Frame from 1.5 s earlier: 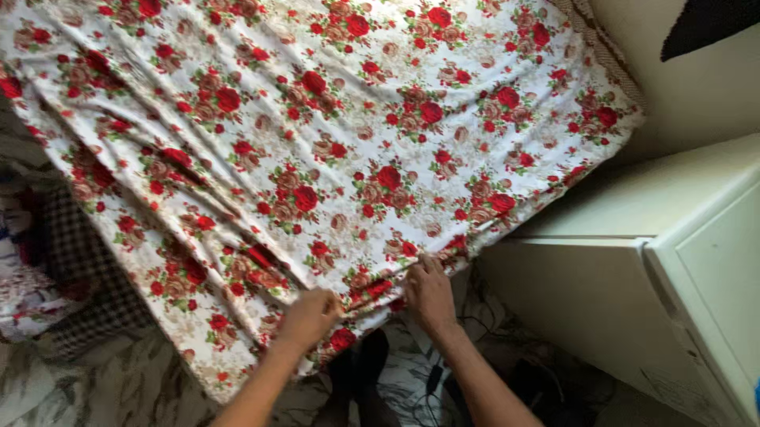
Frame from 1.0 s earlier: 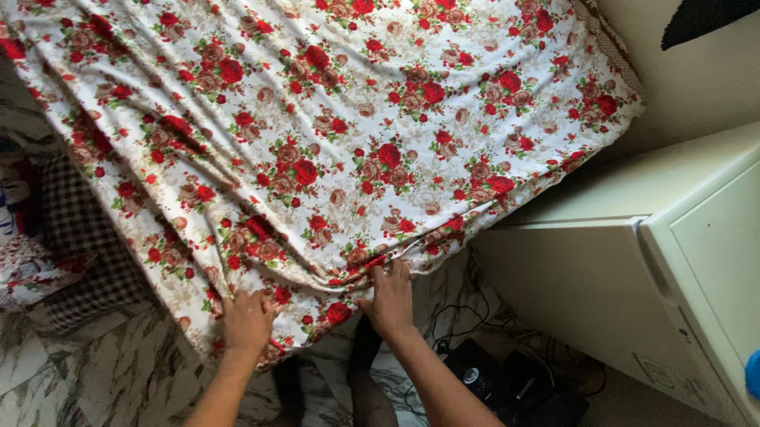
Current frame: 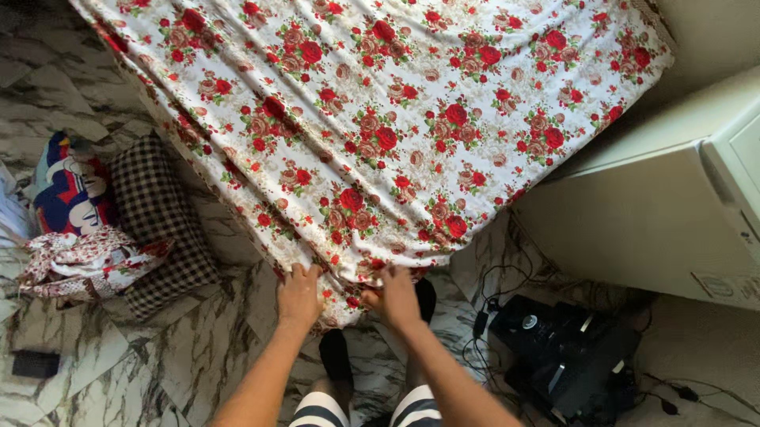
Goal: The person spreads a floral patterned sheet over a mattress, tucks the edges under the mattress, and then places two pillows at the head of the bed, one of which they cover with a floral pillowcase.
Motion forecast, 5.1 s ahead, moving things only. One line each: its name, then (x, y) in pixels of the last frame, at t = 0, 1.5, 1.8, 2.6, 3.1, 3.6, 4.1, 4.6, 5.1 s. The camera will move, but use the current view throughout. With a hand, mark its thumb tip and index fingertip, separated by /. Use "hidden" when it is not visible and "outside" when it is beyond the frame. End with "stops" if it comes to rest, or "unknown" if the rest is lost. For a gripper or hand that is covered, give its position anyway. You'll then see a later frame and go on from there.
red floral bed sheet: (380, 125) (329, 102) (318, 85) (380, 12) stops
floral pillowcase: (89, 263) (89, 263) (89, 263) (89, 263) (89, 263) (89, 263) (89, 263) (89, 263) (77, 252)
left hand: (321, 296)/(314, 272) (257, 263)/(253, 269) (222, 274)/(222, 288) outside outside outside outside outside (36, 245)/(29, 270)
right hand: (369, 293)/(382, 276) (343, 306)/(350, 313) (335, 301)/(340, 305) (171, 283)/(160, 256) (55, 325)/(30, 308) outside outside (12, 199)/(14, 190) (34, 236)/outside

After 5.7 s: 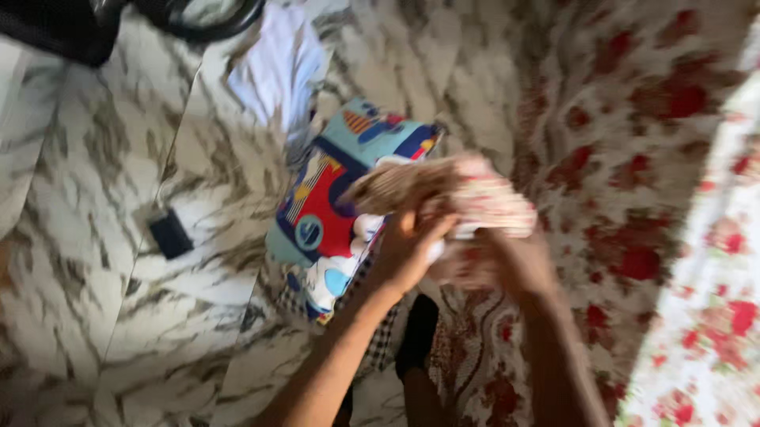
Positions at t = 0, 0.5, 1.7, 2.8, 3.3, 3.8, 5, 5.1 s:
floral pillowcase: (457, 208) outside outside outside outside outside outside outside
blue checkered pillow: (374, 332) (374, 332) (443, 190) hidden hidden hidden outside outside
colorful cartoon print pillow: (332, 202) (332, 202) (386, 170) outside outside outside stops
left hand: (445, 212)/(436, 182) (444, 221)/(443, 211) (375, 187)/(362, 172) unknown
right hand: (492, 221)/(487, 218) outside (429, 227)/(431, 236) outside unknown

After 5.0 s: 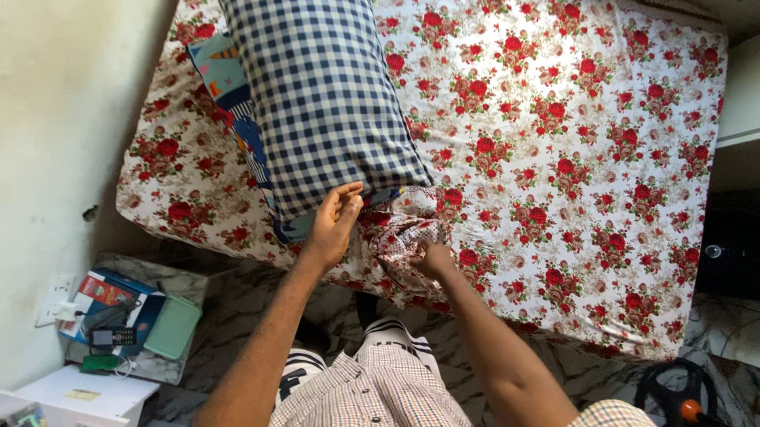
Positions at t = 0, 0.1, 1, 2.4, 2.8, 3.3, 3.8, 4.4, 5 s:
floral pillowcase: (406, 235) (407, 236) outside outside (77, 414) (65, 386) (72, 335) (25, 335) (80, 336)
left hand: (356, 200)/(360, 186) (356, 206)/(361, 194) (225, 352)/(170, 264) (49, 400)/(19, 371) (51, 375)/(32, 370) outside outside/(4, 307) outside outside
right hand: (412, 257)/(421, 244) (414, 261)/(420, 251) (199, 278)/(183, 262) (74, 342)/(75, 320) (91, 326)/(98, 299) (162, 252)/(170, 235) (209, 201)/(203, 196) (276, 185)/(265, 177) (282, 204)/(271, 206)

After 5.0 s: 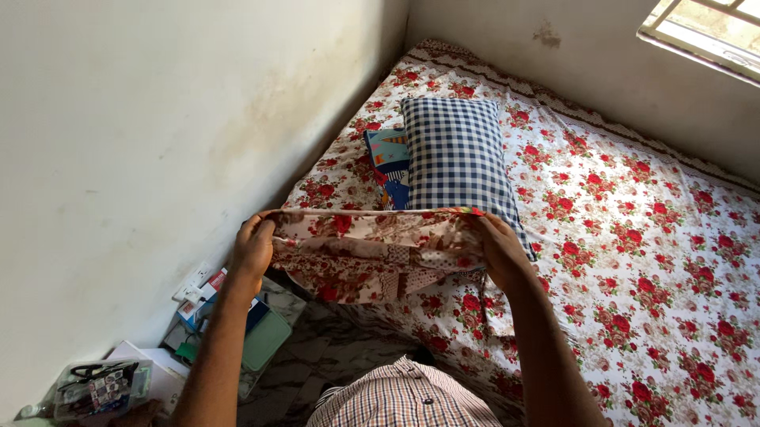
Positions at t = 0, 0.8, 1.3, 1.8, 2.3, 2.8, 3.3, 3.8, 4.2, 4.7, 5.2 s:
floral pillowcase: (370, 249) (355, 146) (358, 214) (366, 274) (347, 263) (356, 259) (339, 272) (352, 272) (345, 271) (357, 260) (367, 265)
left hand: (270, 223)/(283, 215) (210, 86)/(226, 91) (258, 214)/(272, 212) (281, 266)/(295, 264) (277, 254)/(271, 233) (272, 287)/(268, 270) (266, 262)/(282, 261) (280, 280)/(269, 281) (262, 264)/(277, 269) (296, 283)/(281, 257) (282, 279)/(283, 274)
right hand: (478, 213)/(464, 216) (502, 63)/(498, 51) (461, 204)/(452, 212) (450, 235)/(433, 241) (418, 265)/(419, 262) (439, 218)/(419, 219) (404, 268)/(416, 271) (429, 215)/(415, 227) (408, 238)/(408, 238) (421, 221)/(411, 224) (421, 226)/(412, 220)

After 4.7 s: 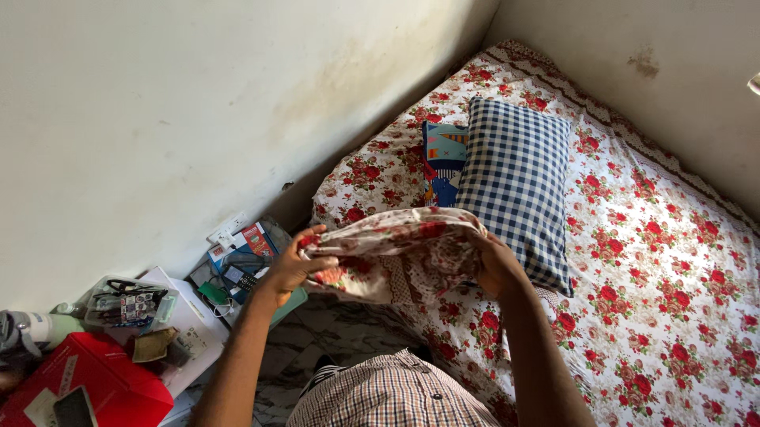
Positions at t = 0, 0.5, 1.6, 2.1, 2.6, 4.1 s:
floral pillowcase: (394, 251) (401, 258) (568, 78) (510, 142) (484, 186) (488, 203)
left hand: (331, 258)/(322, 228) (316, 248)/(317, 244) outside (438, 137)/(438, 134) (441, 183)/(431, 179) (430, 187)/(438, 158)
right hand: (469, 231)/(456, 230) (468, 235)/(459, 227) (697, 82)/(722, 50) (565, 191)/(575, 186) (531, 242)/(537, 237) (543, 250)/(542, 242)

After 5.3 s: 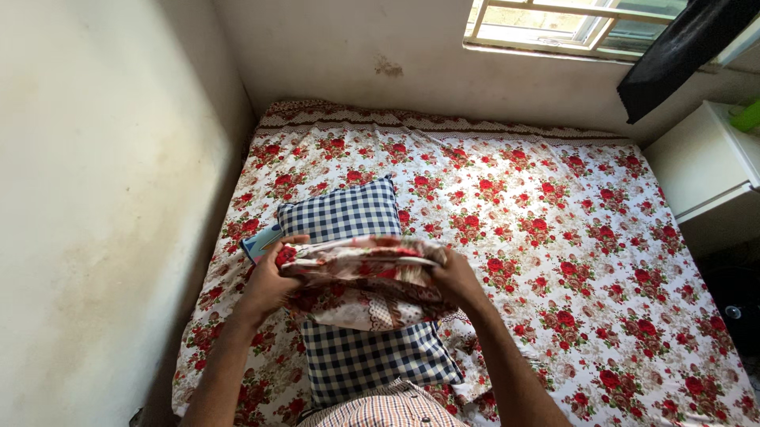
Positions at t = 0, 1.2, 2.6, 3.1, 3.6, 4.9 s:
floral pillowcase: (366, 280) (366, 229) (373, 271) (368, 246) (362, 225) (348, 150)
blue checkered pillow: (362, 314) (362, 314) (362, 314) (362, 314) (362, 314) (352, 270)
left hand: (308, 282)/(305, 241) (307, 225)/(284, 222) (323, 266)/(312, 255) (304, 228)/(297, 222) (283, 218)/(280, 205) (304, 139)/(312, 149)
right hand: (427, 273)/(427, 271) (426, 232)/(440, 218) (433, 249)/(438, 238) (426, 231)/(434, 218) (426, 214)/(435, 204) (390, 149)/(391, 147)

